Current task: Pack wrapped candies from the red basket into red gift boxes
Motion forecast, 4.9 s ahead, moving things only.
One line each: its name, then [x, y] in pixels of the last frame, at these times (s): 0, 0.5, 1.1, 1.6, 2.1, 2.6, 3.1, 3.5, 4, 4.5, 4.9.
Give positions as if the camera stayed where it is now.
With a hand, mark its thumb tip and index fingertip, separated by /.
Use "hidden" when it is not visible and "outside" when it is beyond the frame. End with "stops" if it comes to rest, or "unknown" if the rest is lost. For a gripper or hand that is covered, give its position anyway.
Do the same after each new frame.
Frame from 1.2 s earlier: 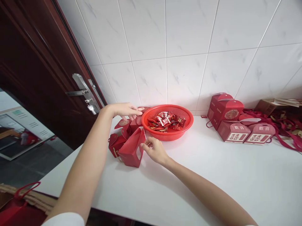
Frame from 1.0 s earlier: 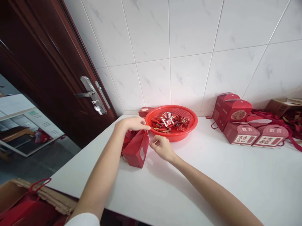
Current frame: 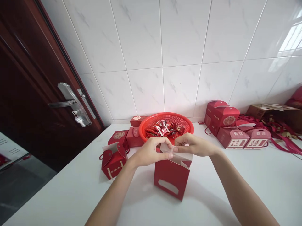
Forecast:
bunch of gold and red wrapped candies: hidden hidden hidden [164, 135] [164, 132] [167, 131] [171, 123] [170, 122] [173, 121] [174, 121] [173, 125]
left hand: [174, 156]/[170, 153] [168, 158]/[165, 153] [165, 145]/[164, 139] [163, 142]/[166, 138] [169, 131]/[168, 120] [172, 132]/[167, 120] [166, 128]/[165, 121] [163, 122]/[165, 122] [165, 125]/[165, 117] [169, 129]/[172, 126] [170, 133]/[173, 127]
right hand: [172, 151]/[184, 154] [181, 120]/[183, 125] [172, 126]/[173, 126] [172, 125]/[172, 126] [169, 125]/[169, 126] [170, 125]/[174, 127] [176, 117]/[179, 121] [175, 117]/[175, 124] [175, 120]/[174, 121] [177, 117]/[177, 118] [173, 121]/[172, 124]

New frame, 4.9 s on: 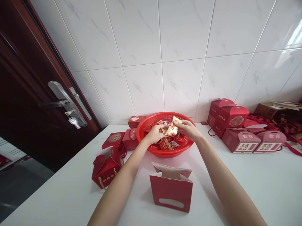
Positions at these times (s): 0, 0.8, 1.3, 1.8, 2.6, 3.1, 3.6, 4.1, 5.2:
bunch of gold and red wrapped candies: [173, 127] [172, 124] [177, 122] stops
red and gold candy packet: [165, 145] [165, 145] hidden hidden [166, 128] [170, 146] stops
left hand: [170, 135]/[173, 129] [171, 133]/[168, 123] [170, 150]/[177, 149] [163, 138]/[167, 137] [162, 125]/[166, 118] [159, 128]/[163, 128] [158, 138]/[160, 138] [156, 146]/[158, 139] [163, 134]/[164, 131]
right hand: [173, 122]/[172, 125] [172, 122]/[170, 124] [176, 120]/[174, 119] stops

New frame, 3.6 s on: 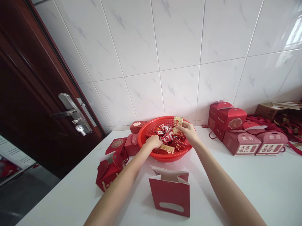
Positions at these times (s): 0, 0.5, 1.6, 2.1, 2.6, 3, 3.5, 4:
bunch of gold and red wrapped candies: [178, 126] [178, 126] [177, 126] [175, 128] [174, 127] [172, 129] [179, 125] [178, 125]
left hand: [159, 142]/[162, 142] [158, 150]/[160, 144] [164, 138]/[165, 135] [165, 132]/[164, 132] [169, 133]/[164, 128] [171, 135]/[170, 126] [161, 145]/[166, 141] [163, 153]/[167, 140]
right hand: [176, 126]/[175, 123] [175, 127]/[174, 124] [175, 126]/[174, 124] [174, 128]/[171, 125] [173, 129]/[171, 124] [172, 131]/[169, 125] [177, 125]/[177, 122] [176, 125]/[176, 122]

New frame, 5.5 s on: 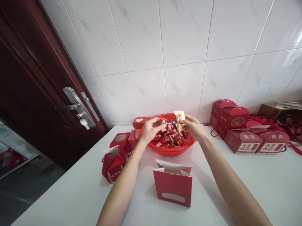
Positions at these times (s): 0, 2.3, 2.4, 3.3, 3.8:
red gift box with oval window: [173, 183] [174, 164] stops
bunch of gold and red wrapped candies: [180, 121] [171, 137] [171, 140] [169, 157] hidden
left hand: [166, 125]/[166, 121] [169, 159]/[172, 144] [169, 159]/[172, 143] [170, 164]/[172, 143] [170, 162]/[173, 143]
right hand: [179, 120]/[178, 116] [174, 141]/[175, 145] unknown

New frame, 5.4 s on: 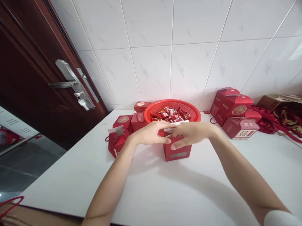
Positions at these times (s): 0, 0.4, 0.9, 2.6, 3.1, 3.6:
red gift box with oval window: [177, 145] [177, 144] [176, 144] [295, 110] [265, 124] [259, 125]
left hand: [170, 142]/[179, 128] [171, 140]/[178, 126] [169, 138]/[177, 125] [143, 110]/[144, 106] [126, 117]/[125, 116] [127, 132]/[128, 128]
right hand: [170, 148]/[182, 144] [177, 159]/[181, 145] [175, 134]/[177, 129] outside [278, 114]/[286, 118] [259, 102]/[265, 100]

